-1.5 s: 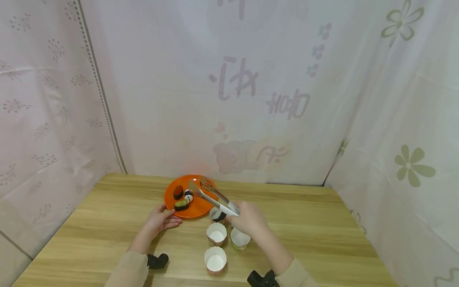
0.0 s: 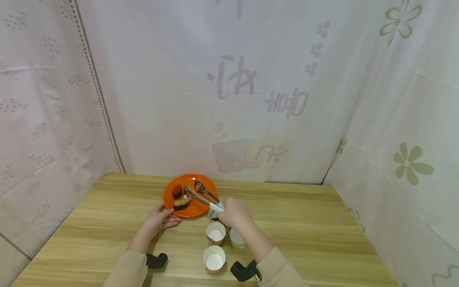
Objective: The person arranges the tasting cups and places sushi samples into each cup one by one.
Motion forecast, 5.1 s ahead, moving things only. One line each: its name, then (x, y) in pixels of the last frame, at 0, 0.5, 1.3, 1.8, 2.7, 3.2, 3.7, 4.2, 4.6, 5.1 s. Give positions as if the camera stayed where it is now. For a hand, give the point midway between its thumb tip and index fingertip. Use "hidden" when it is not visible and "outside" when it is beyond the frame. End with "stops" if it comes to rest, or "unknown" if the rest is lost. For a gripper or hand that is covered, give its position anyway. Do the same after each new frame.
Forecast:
metal tongs with white grips: (207, 199) (206, 199) (202, 198) (202, 198) (205, 197) (206, 197) (210, 197) (214, 196) (216, 197) (221, 199)
white sushi with seaweed band: (187, 196) (187, 196) (187, 196) (188, 193) (190, 192) (191, 191) (192, 188) (195, 186) stops
right hand: (227, 214) (226, 213) (222, 213) (221, 214) (224, 210) (225, 210) (228, 210) (232, 209) (235, 209) (238, 212)

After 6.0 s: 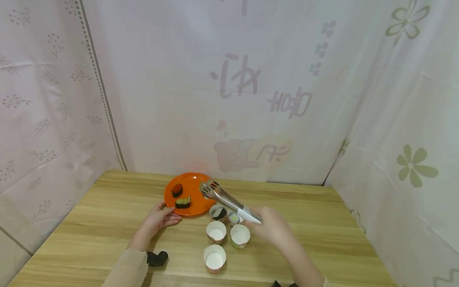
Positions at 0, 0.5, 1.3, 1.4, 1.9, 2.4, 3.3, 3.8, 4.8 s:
metal tongs with white grips: (232, 203) (238, 208) (245, 217) (247, 219) (249, 227) (248, 234) (248, 237) (247, 237) (247, 233)
white sushi with seaweed band: (207, 191) (212, 194) (217, 204) (218, 205) (219, 213) (218, 220) (218, 224) (218, 225) (210, 232)
right hand: (253, 216) (262, 223) (272, 234) (273, 236) (277, 244) (275, 249) (273, 252) (272, 252) (273, 247)

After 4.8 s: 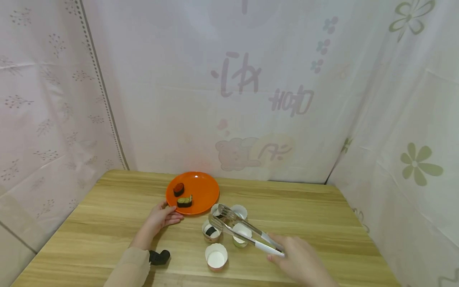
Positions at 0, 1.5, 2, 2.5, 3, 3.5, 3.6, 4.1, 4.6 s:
metal tongs with white grips: (248, 233) (230, 204) (226, 203) (222, 204) (219, 204) (215, 204) (215, 204) (211, 205) (210, 206)
right hand: (274, 247) (256, 215) (249, 213) (245, 212) (242, 210) (238, 212) (238, 211) (235, 210) (234, 213)

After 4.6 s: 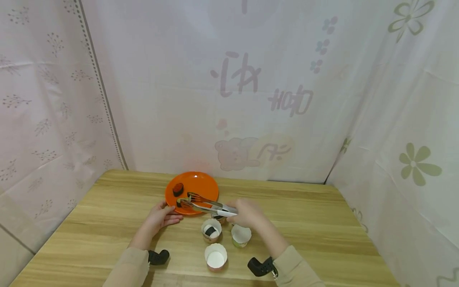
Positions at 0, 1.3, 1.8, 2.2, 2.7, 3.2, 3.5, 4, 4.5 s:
metal tongs with white grips: (209, 206) (209, 207) (209, 205) (211, 204) (213, 203) (218, 202) (220, 203) (223, 204) (229, 205)
green-topped seaweed sushi: (184, 203) (184, 202) (184, 200) (183, 198) (184, 196) (188, 194) (188, 194) (190, 195) (195, 194)
right hand: (234, 213) (234, 214) (234, 213) (235, 211) (238, 211) (243, 210) (245, 211) (249, 213) (255, 213)

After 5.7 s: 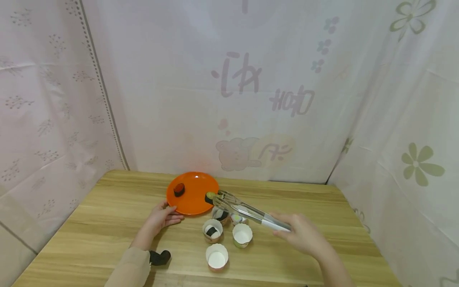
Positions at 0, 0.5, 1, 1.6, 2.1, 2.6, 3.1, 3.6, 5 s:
metal tongs with white grips: (251, 213) (258, 216) (265, 220) (272, 227) (278, 233) (281, 238) (284, 243) stops
green-topped seaweed sushi: (212, 199) (217, 202) (223, 206) (229, 210) (234, 216) (238, 222) (241, 226) (242, 229) (243, 236)
right hand: (277, 223) (285, 227) (292, 232) (299, 238) (306, 245) (310, 251) (314, 256) stops

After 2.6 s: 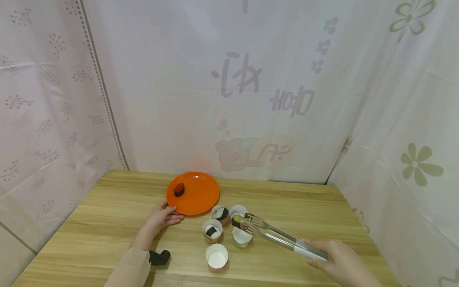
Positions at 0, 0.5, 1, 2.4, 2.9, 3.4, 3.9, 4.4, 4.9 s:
metal tongs with white grips: (281, 238) (284, 243) (285, 244) (285, 242) (284, 239) (282, 236) (280, 232) (276, 224) (272, 219)
green-topped seaweed sushi: (238, 222) (241, 226) (242, 229) (243, 236) stops
right hand: (310, 251) (314, 256) (315, 259) (313, 256) (311, 253) (308, 250) (305, 245) (302, 238) (297, 233)

